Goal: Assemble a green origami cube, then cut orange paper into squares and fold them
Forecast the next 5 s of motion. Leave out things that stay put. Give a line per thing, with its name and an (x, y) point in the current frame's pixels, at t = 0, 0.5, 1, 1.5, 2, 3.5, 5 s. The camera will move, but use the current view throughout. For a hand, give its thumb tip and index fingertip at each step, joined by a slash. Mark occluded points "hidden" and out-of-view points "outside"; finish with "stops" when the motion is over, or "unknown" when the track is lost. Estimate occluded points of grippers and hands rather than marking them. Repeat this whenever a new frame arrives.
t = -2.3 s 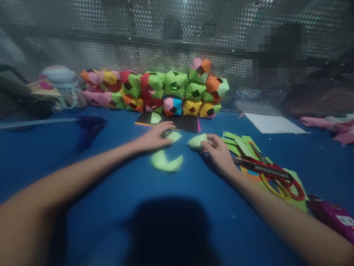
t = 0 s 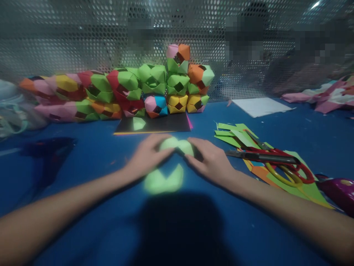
light green origami module: (169, 144) (168, 145) (170, 146) (173, 147) (173, 147) (183, 137) (179, 145)
light green origami module: (185, 148) (185, 148) (184, 149) (185, 148) (184, 149) (196, 140) (191, 149)
light green two-module origami piece: (164, 181) (164, 181) (164, 181) (164, 181) (164, 181) (174, 182) (169, 171)
left hand: (173, 148)/(172, 139) (172, 149)/(172, 140) (174, 150)/(174, 141) (176, 152)/(176, 138) (176, 154)/(176, 141) (164, 205)/(172, 196) (155, 133)/(154, 130)
right hand: (187, 155)/(185, 142) (186, 155)/(185, 143) (185, 156)/(184, 143) (185, 156)/(184, 141) (187, 157)/(184, 145) (194, 147)/(197, 137) (190, 153)/(188, 143)

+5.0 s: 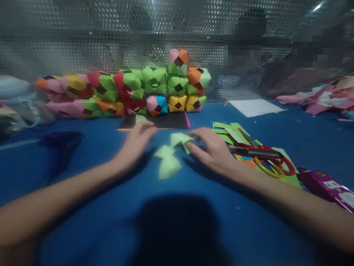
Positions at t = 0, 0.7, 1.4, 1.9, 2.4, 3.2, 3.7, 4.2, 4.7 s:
light green origami module: (177, 140) (181, 143) (185, 142) (187, 147) (191, 153) (194, 155) (194, 149) (195, 151) (194, 154)
light green origami module: (187, 143) (190, 151) (191, 148) (193, 155) (196, 164) (198, 166) (197, 161) (196, 161) (195, 165)
left hand: (155, 129)/(154, 127) (176, 172)/(173, 147) (174, 165)/(172, 142) (177, 165)/(174, 140) (176, 163)/(171, 140) (175, 167)/(172, 143) (174, 166)/(171, 142) (174, 167)/(172, 143) (176, 170)/(174, 145)
right hand: (186, 146)/(184, 138) (184, 161)/(181, 135) (186, 157)/(185, 138) (186, 160)/(184, 138) (197, 173)/(190, 146) (197, 177)/(190, 149) (196, 172)/(192, 144) (195, 176)/(193, 143) (197, 176)/(191, 152)

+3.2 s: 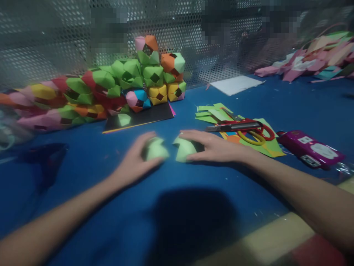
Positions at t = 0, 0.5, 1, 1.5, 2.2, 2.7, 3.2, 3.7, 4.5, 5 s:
light green origami module: (185, 151) (183, 146) (183, 147) (183, 151) (184, 153) (185, 156) (184, 160) (181, 156) stops
light green two-module origami piece: (156, 151) (156, 150) (156, 149) (159, 150) (153, 152) (153, 156) (154, 157) stops
left hand: (163, 157)/(157, 135) (162, 156)/(156, 134) (163, 157)/(157, 135) (164, 159)/(159, 136) (156, 169)/(150, 136) (155, 174)/(148, 137) (156, 173)/(150, 138) (157, 168)/(154, 138) (149, 157)/(161, 144) (153, 157)/(161, 143)
right hand: (186, 161)/(176, 137) (184, 156)/(177, 131) (184, 161)/(178, 131) (186, 160)/(177, 139) (192, 163)/(180, 139) (192, 166)/(181, 140) (191, 169)/(178, 143) (188, 167)/(177, 142) (186, 163)/(175, 141) (183, 164)/(172, 141)

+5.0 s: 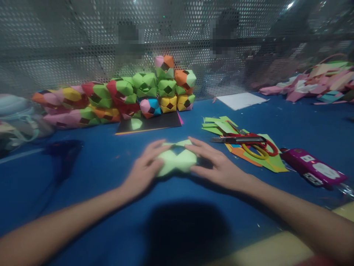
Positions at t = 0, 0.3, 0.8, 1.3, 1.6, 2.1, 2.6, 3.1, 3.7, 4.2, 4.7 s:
light green origami module: (185, 145) (185, 143) (184, 145) (182, 150) (180, 151) (181, 152) (181, 154) (180, 156) (180, 156) (184, 157) (182, 152)
light green origami module: (187, 160) (188, 161) (186, 164) (185, 168) (183, 168) (183, 167) (182, 170) (183, 170) (180, 167) (186, 167) (185, 164)
light green two-module origami piece: (168, 160) (168, 161) (168, 162) (166, 167) (165, 166) (169, 167) (167, 170) (168, 169) (164, 165) stops
left hand: (165, 159)/(171, 147) (165, 165)/(173, 149) (166, 171)/(174, 149) (168, 170)/(174, 147) (170, 166)/(175, 146) (168, 163)/(178, 150) (168, 166)/(177, 153) (170, 169)/(177, 155) (163, 155)/(173, 149) (169, 163)/(176, 152) (165, 148)/(173, 152)
right hand: (191, 169)/(182, 147) (189, 170)/(181, 147) (189, 175)/(180, 150) (185, 178)/(178, 155) (184, 177)/(177, 155) (183, 172)/(176, 154) (183, 177)/(176, 156) (181, 175)/(174, 156) (183, 168)/(176, 151) (184, 162)/(176, 151) (187, 159)/(177, 146)

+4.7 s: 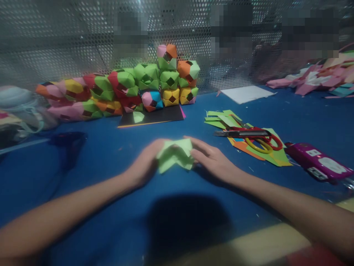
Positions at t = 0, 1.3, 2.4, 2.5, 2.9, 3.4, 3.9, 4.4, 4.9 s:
light green origami module: (184, 144) (185, 141) (188, 145) (189, 145) (189, 145) (187, 147) (186, 146) (186, 146) (180, 130)
light green origami module: (186, 156) (188, 157) (190, 160) (191, 160) (191, 160) (188, 164) (187, 163) (187, 162) (180, 142)
light green two-module origami piece: (167, 156) (170, 156) (174, 157) (174, 157) (174, 157) (171, 160) (170, 159) (171, 160) (166, 139)
left hand: (166, 140)/(174, 144) (174, 172)/(177, 144) (174, 170)/(179, 145) (174, 170)/(179, 145) (174, 170)/(180, 146) (173, 165)/(174, 141) (172, 172)/(172, 139) (172, 175)/(174, 142) (156, 137)/(155, 123)
right hand: (188, 151)/(179, 139) (190, 164)/(182, 137) (194, 167)/(184, 144) (194, 167)/(184, 145) (194, 167)/(184, 145) (196, 167)/(185, 141) (195, 172)/(185, 139) (194, 170)/(185, 138) (182, 144)/(180, 123)

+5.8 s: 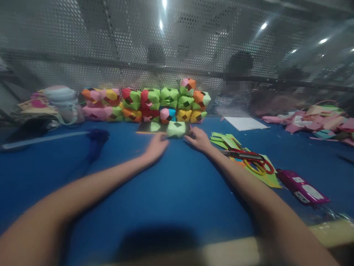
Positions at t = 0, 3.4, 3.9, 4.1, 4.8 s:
light green origami module: (180, 126) (190, 122) stops
light green origami module: (180, 132) (188, 129) stops
light green two-module origami piece: (171, 129) (181, 125) stops
bunch of red and yellow scissors with a craft knife: (252, 160) (252, 160) (256, 155) (259, 155) (254, 154)
left hand: (167, 142)/(168, 135) (193, 144)/(188, 146) (192, 144)/(187, 147) (197, 150)/(192, 152) (236, 163)/(235, 156)

